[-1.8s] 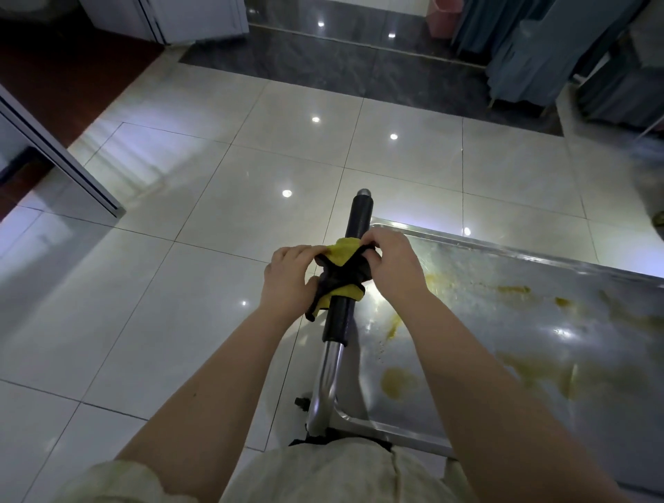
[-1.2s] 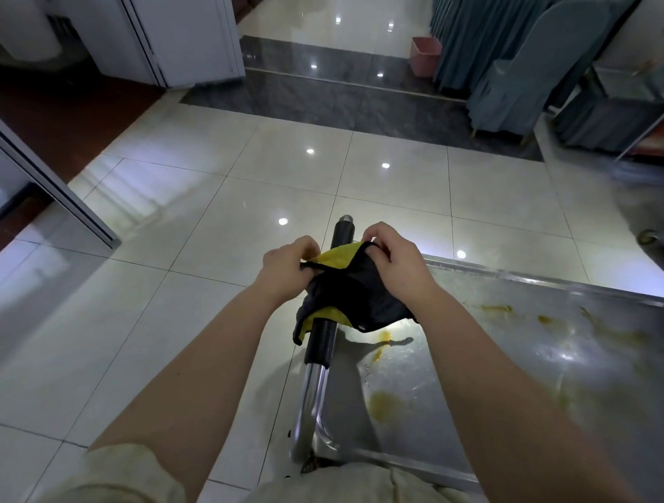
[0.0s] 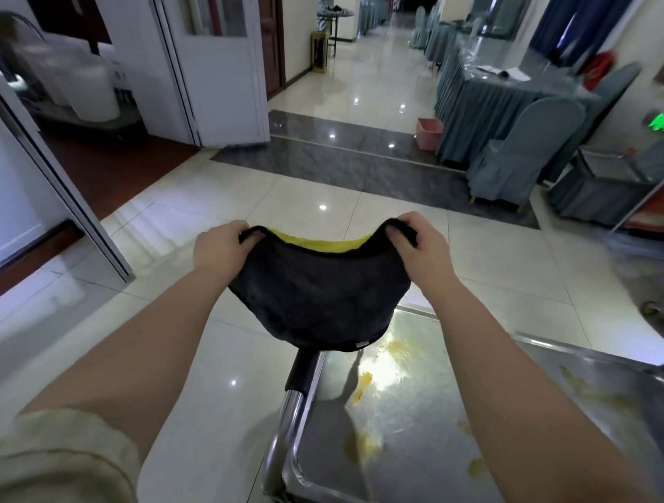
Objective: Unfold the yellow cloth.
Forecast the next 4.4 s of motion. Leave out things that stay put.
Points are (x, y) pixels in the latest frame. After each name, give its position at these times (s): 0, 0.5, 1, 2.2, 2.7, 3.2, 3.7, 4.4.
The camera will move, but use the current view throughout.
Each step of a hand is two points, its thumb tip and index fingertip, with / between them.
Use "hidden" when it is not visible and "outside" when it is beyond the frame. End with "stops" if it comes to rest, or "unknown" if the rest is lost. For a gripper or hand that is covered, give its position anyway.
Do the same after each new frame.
yellow and black cloth: (322, 290) (445, 239) (554, 364) outside outside outside outside outside
left hand: (259, 230)/(243, 246) (351, 198)/(351, 202) (492, 250)/(485, 255) outside outside outside outside outside
right hand: (389, 229)/(389, 229) (592, 195)/(585, 201) outside outside outside outside outside outside

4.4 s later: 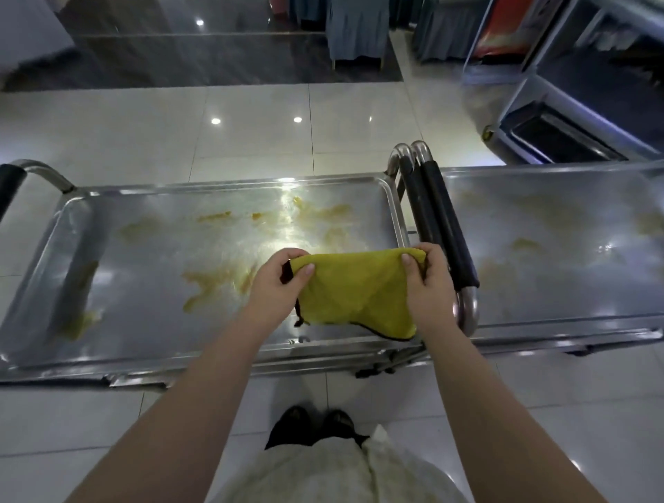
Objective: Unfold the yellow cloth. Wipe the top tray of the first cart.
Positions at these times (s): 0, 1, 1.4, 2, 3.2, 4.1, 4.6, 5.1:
yellow and black cloth: (357, 290) (393, 292) (326, 300) (372, 297) (307, 298) (298, 260) (333, 245) (382, 229)
left hand: (311, 263)/(311, 259) (287, 295)/(280, 272) (271, 298)/(277, 272) (267, 292)/(268, 270) (248, 263)/(256, 245) (256, 246)/(255, 225) (258, 247)/(260, 230) (252, 227)/(245, 208)
right hand: (406, 253)/(408, 251) (351, 285)/(369, 257) (280, 305)/(291, 275) (331, 292)/(348, 264) (279, 271)/(315, 257) (263, 260)/(271, 237) (299, 237)/(311, 217) (355, 218)/(366, 201)

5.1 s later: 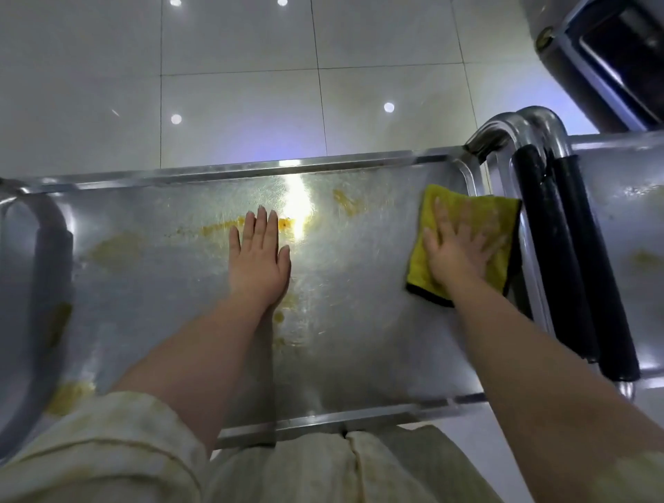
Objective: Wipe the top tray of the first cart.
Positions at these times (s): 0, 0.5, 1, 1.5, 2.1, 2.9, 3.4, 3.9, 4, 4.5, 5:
yellow and black cloth: (465, 247) (356, 226) (360, 205) (349, 299) (367, 195) (396, 212) (428, 364) (441, 201) (450, 224) (467, 352) (288, 335)
left hand: (281, 244)/(267, 213) (277, 244)/(262, 213) (275, 244)/(263, 212) (272, 244)/(263, 215) (289, 247)/(282, 216) (291, 246)/(282, 214) (292, 248)/(284, 216) (332, 248)/(330, 218) (333, 249)/(332, 218) (272, 263)/(267, 236) (146, 287)/(144, 257)
right hand: (426, 227)/(441, 200) (315, 227)/(315, 195) (316, 196)/(322, 164) (305, 318)/(295, 284) (326, 190)/(332, 158) (355, 199)/(364, 171) (382, 358)/(388, 322) (402, 186)/(415, 158) (409, 211)/(423, 183) (427, 333)/(443, 303) (240, 318)/(258, 283)

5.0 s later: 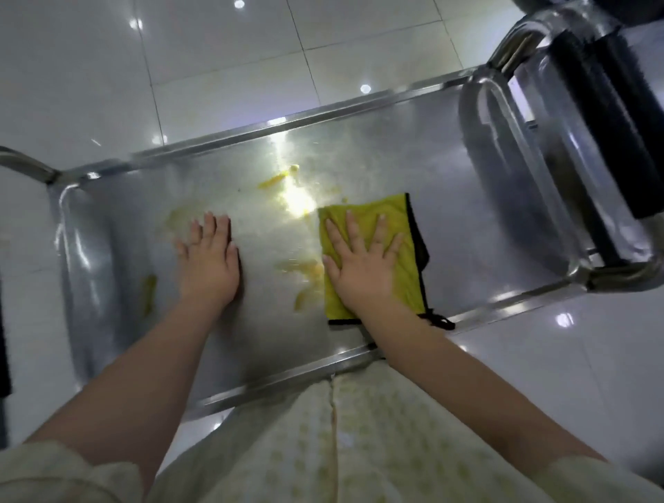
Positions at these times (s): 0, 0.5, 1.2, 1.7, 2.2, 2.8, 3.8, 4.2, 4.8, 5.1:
yellow and black cloth: (373, 260) (422, 265) (356, 297) (287, 280) (395, 207) (271, 216) (271, 208) (290, 244) (329, 296) (333, 233)
left hand: (229, 244)/(219, 219) (226, 255)/(221, 225) (224, 254)/(218, 225) (220, 254)/(219, 226) (228, 246)/(223, 218) (217, 221)/(207, 196) (200, 227)/(181, 195) (208, 221)/(192, 194) (218, 221)/(208, 193) (219, 219)/(207, 192)
right hand: (326, 253)/(335, 220) (389, 245)/(406, 217) (310, 295)/(320, 257) (236, 291)/(239, 253) (356, 195)/(370, 165) (223, 227)/(224, 194) (229, 229)/(220, 197) (257, 275)/(237, 247) (289, 321)/(284, 282) (294, 241)/(293, 207)

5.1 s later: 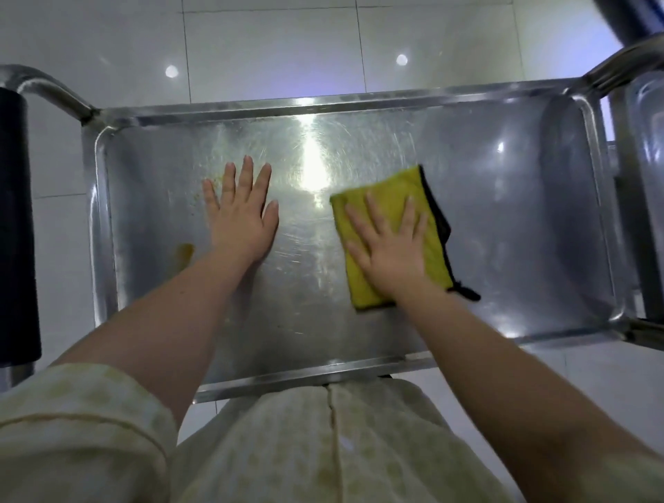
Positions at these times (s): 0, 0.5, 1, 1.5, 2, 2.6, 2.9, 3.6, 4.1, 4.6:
yellow and black cloth: (392, 239) (413, 219) (418, 323) (315, 329) (250, 346) (238, 324) (224, 325) (324, 321) (169, 334) (211, 306)
left hand: (271, 199)/(262, 165) (272, 201)/(264, 168) (265, 206)/(260, 176) (188, 325)/(185, 293) (212, 342)/(203, 303) (207, 306)/(219, 272) (50, 219)/(84, 187) (34, 273)/(47, 224) (13, 266)/(40, 247) (53, 262)/(57, 215)
right hand: (349, 239)/(354, 202) (372, 201)/(390, 169) (380, 301)/(407, 273) (269, 333)/(272, 293) (224, 347)/(222, 310) (238, 321)/(246, 285) (183, 311)/(202, 272) (292, 300)/(319, 271) (137, 336)/(131, 299) (162, 293)/(171, 257)

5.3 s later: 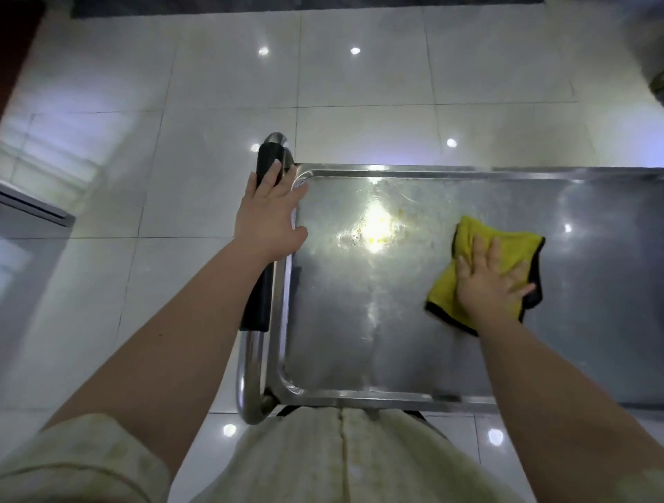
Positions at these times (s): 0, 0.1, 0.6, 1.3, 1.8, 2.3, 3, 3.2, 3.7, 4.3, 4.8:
yellow and black cloth: (486, 276) (471, 267) (381, 248) (338, 229) (442, 198) (336, 258) (391, 207) (377, 306) (412, 203) (440, 293) (463, 258)
left hand: (303, 223)/(306, 181) (304, 226)/(308, 188) (298, 222)/(304, 202) (297, 220)/(308, 204) (305, 213)/(310, 199) (299, 216)/(309, 203) (299, 219)/(309, 205) (298, 219)/(307, 207) (351, 269)/(346, 239) (343, 273)/(342, 248) (367, 285)/(343, 249)
right hand: (457, 259)/(476, 242) (439, 249)/(456, 233) (358, 251)/(351, 224) (309, 234)/(304, 208) (415, 187)/(433, 167) (306, 274)/(298, 250) (362, 210)/(363, 185) (364, 336)/(343, 314) (391, 210)/(380, 187) (435, 319)/(407, 303) (436, 268)/(432, 241)

